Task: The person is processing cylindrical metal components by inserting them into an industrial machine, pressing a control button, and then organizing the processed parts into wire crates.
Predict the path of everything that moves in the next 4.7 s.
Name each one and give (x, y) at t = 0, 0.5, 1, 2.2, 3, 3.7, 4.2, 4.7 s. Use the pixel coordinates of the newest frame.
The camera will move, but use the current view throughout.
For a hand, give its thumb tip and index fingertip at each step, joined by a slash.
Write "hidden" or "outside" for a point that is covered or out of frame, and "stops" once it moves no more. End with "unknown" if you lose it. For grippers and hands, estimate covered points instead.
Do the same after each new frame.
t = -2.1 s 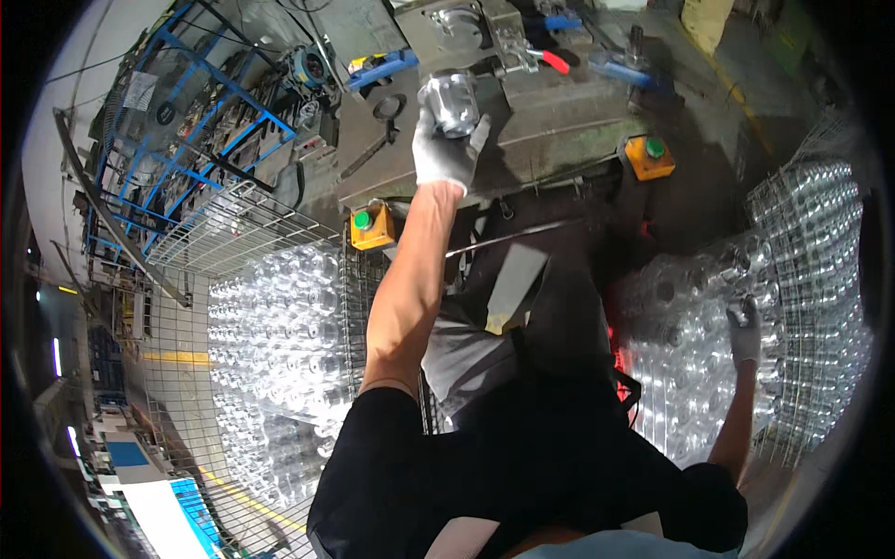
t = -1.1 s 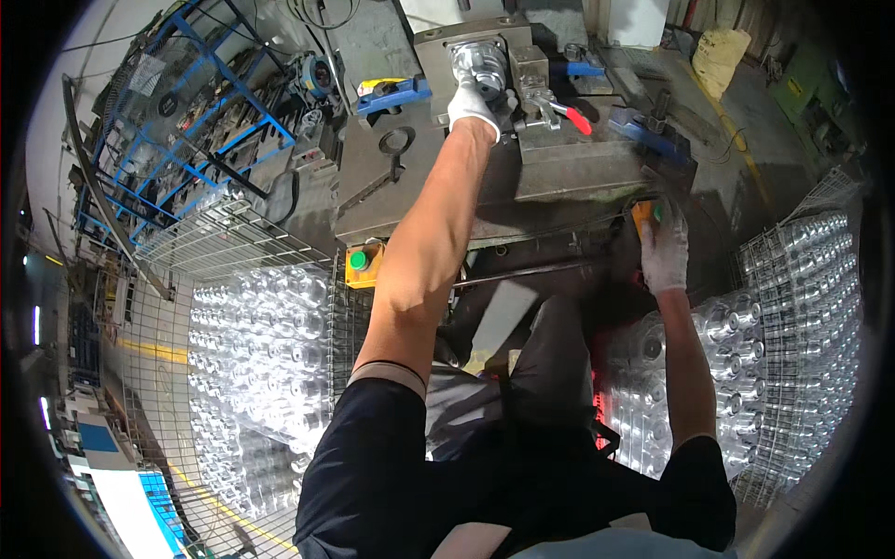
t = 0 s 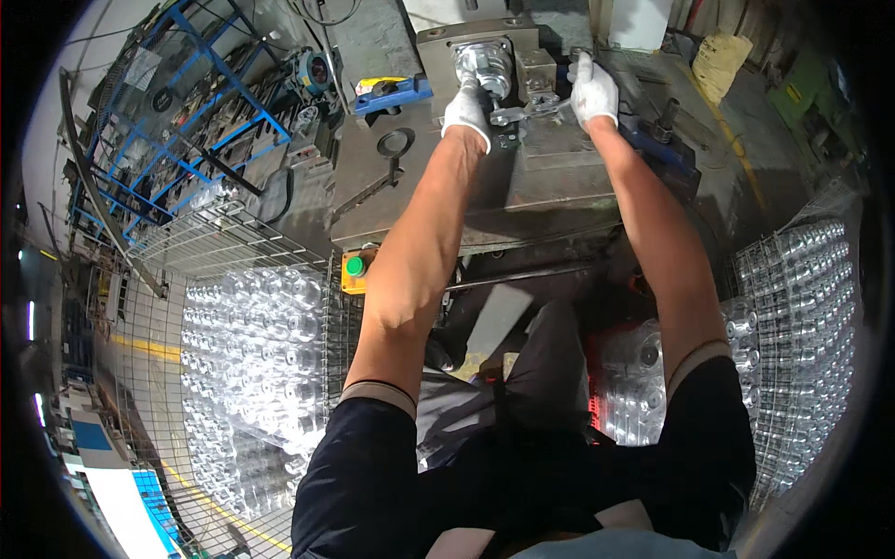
shiny flanged metal cylinder: (484, 70) (462, 81) (462, 81) (479, 72) (589, 343) hidden hidden hidden
left hand: (463, 67)/(492, 78) (410, 265)/(369, 239) (407, 278)/(370, 251) (446, 80)/(472, 85) (549, 338)/(566, 323) (425, 333)/(427, 321) (291, 309)/(286, 310) (271, 420)/(276, 428)
right hand: (584, 56)/(572, 69) (645, 219)/(650, 198) (643, 220)/(654, 192) (599, 171)/(600, 166) (545, 357)/(585, 310) (713, 430)/(736, 418) (717, 391)/(716, 381) (636, 347)/(637, 338)

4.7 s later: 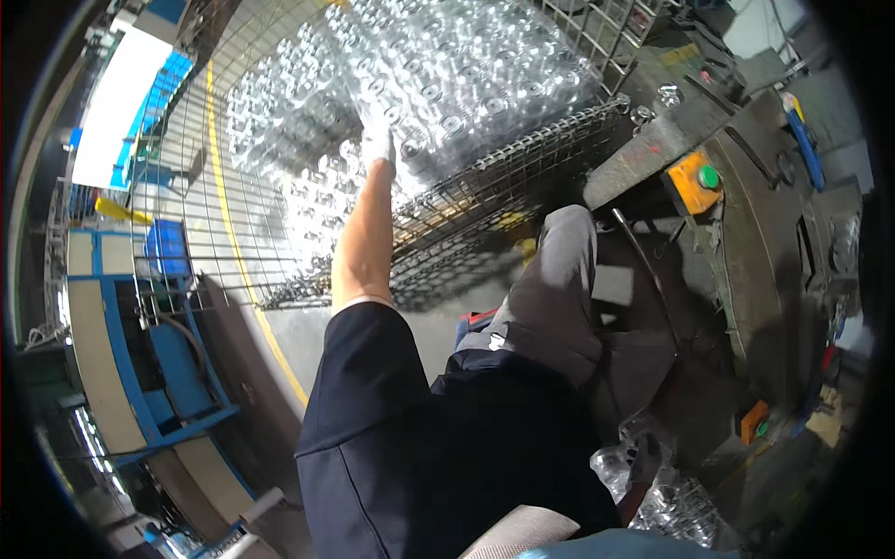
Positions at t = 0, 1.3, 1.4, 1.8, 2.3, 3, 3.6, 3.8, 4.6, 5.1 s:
shiny flanged metal cylinder: (452, 130) (452, 130) (452, 130) (452, 130) (416, 149) (663, 257) (691, 279) (683, 259) (679, 265) (679, 277)
left hand: (392, 119)/(381, 128) (345, 229)/(363, 230) (352, 234)/(364, 233) (407, 181)/(396, 177) (415, 140)/(399, 133) (660, 231)/(685, 268) (699, 292)/(703, 269) (693, 297)/(693, 247) (684, 249)/(705, 281) (684, 249)/(705, 281)
right hand: (644, 441)/(646, 436) (665, 375)/(666, 370) (665, 377)/(667, 371) (665, 381)/(664, 377) (669, 396)/(672, 397) (689, 308)/(705, 287) (711, 331)/(723, 312) (711, 310)/(724, 292) (721, 308)/(722, 297) (730, 329)/(736, 313)

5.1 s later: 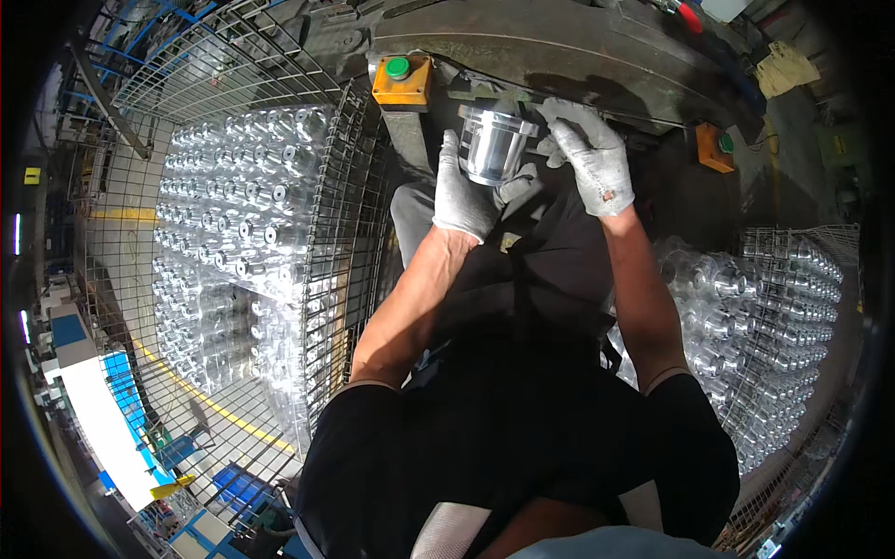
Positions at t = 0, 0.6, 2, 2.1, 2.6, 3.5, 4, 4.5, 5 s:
shiny flanged metal cylinder: (494, 144) (501, 146) (504, 150) (502, 152) (508, 157) (486, 177) (435, 171) (410, 151) (511, 81)
left hand: (450, 131)/(503, 124) (454, 130)/(516, 132) (457, 136)/(515, 137) (455, 138)/(516, 140) (512, 175)/(477, 127) (515, 194)/(449, 142) (408, 163)/(451, 145) (385, 153)/(430, 129) (516, 98)/(502, 68)
right hand: (556, 128)/(549, 110) (550, 137)/(545, 119) (556, 144)/(548, 126) (558, 144)/(550, 124) (542, 152)/(553, 110) (547, 165)/(541, 117) (533, 157)/(521, 126) (549, 165)/(536, 142) (610, 146)/(600, 122)

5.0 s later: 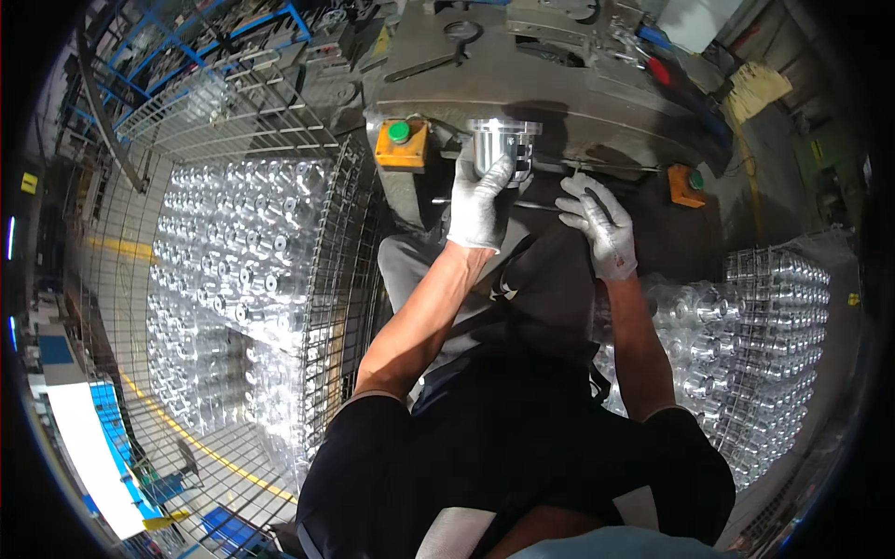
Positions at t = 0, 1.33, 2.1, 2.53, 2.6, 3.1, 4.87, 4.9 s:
shiny flanged metal cylinder: (503, 150) (577, 15) (560, 0) (560, 0) (560, 0) (560, 0) (424, 173) (410, 179)
left hand: (506, 162)/(493, 133) (576, 24)/(563, 30) (446, 162)/(414, 119) (463, 164)/(424, 129) (474, 187)/(439, 154) (461, 255)/(457, 246) (452, 187)/(404, 154) (435, 188)/(398, 158)
right hand: (590, 199)/(580, 177) (667, 49)/(663, 46) (684, 183)/(699, 169) (681, 175)/(702, 160) (678, 177)/(701, 161) (645, 158)/(662, 136) (511, 187)/(514, 153) (505, 184)/(508, 148)

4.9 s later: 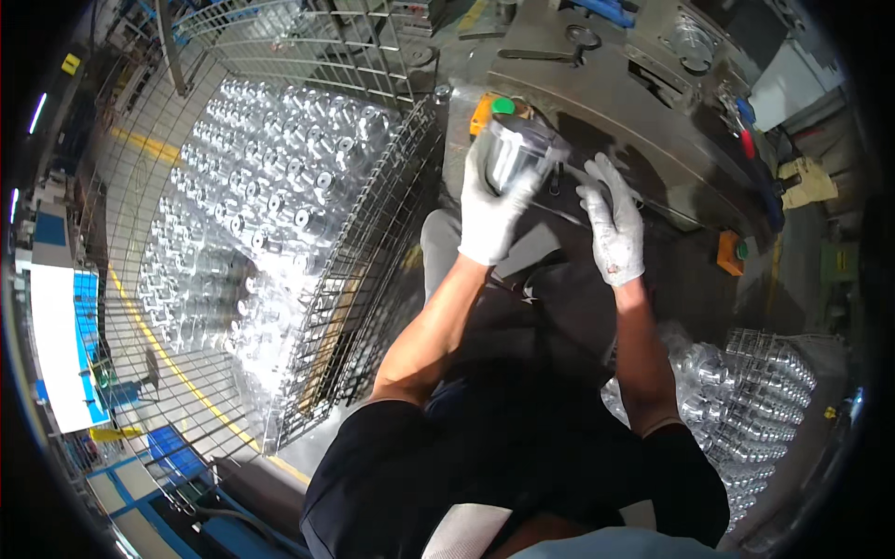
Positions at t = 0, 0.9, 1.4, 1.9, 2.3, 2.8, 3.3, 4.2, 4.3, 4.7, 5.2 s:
shiny flanged metal cylinder: (522, 155) (381, 138) (464, 50) (500, 43) (500, 42) (500, 42) (500, 42) (500, 42) (500, 42) (500, 42) hidden
shiny flanged metal cylinder: (324, 183) (324, 183) (324, 183) (324, 183) (324, 183) (324, 183) (324, 183) (321, 186) (320, 185) (342, 157) (600, 171)
left hand: (529, 173)/(495, 131) (356, 149)/(395, 124) (469, 53)/(437, 33) (503, 56)/(480, 28) (473, 91)/(456, 73) (433, 192)/(426, 181) (495, 80)/(494, 63) (339, 187)/(316, 175) (341, 189)/(319, 175) (348, 178)/(314, 161) (538, 155)/(576, 155)
right hand: (589, 193)/(599, 160) (605, 238)/(611, 218) (626, 278)/(632, 268) (636, 293)/(645, 285) (641, 298)/(645, 293) (626, 285)/(627, 281) (636, 293)/(639, 283) (620, 281)/(622, 282) (615, 279)/(618, 276) (589, 240)/(589, 225) (621, 194)/(629, 163)

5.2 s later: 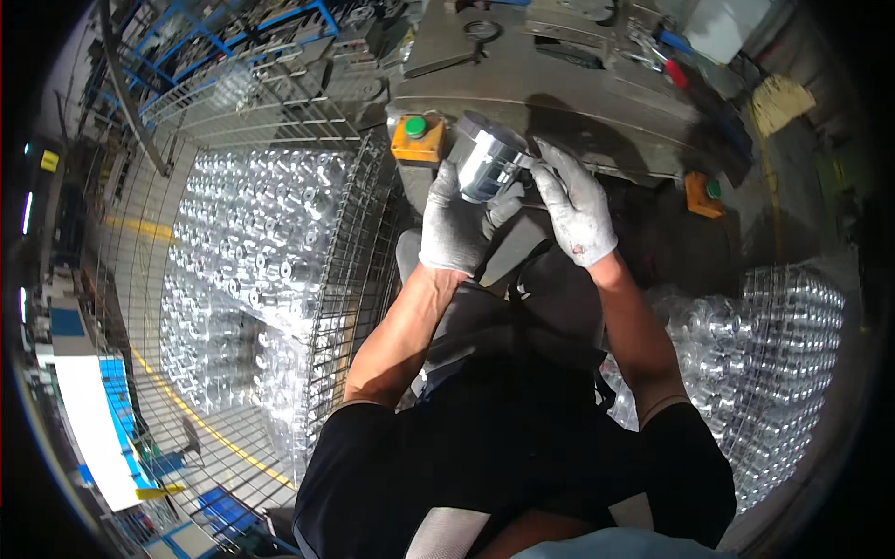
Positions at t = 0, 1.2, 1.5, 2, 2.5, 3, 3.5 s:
shiny flanged metal cylinder: (488, 159) (587, 0) outside outside outside stops
red-handled toggle clamp: (667, 66) (667, 66) (667, 66) (636, 54) (660, 47) stops
left hand: (442, 162)/(489, 149) (603, 13)/(597, 18) outside/(575, 12) outside/(575, 9) (452, 154)/(419, 115) (457, 183)/(439, 151) (464, 235)/(466, 231)
right hand: (541, 172)/(543, 138) (632, 195)/(637, 178) (659, 124)/(673, 106) (669, 20)/(659, 25) (695, 184)/(709, 169) (683, 189)/(706, 176) (644, 114)/(665, 94)

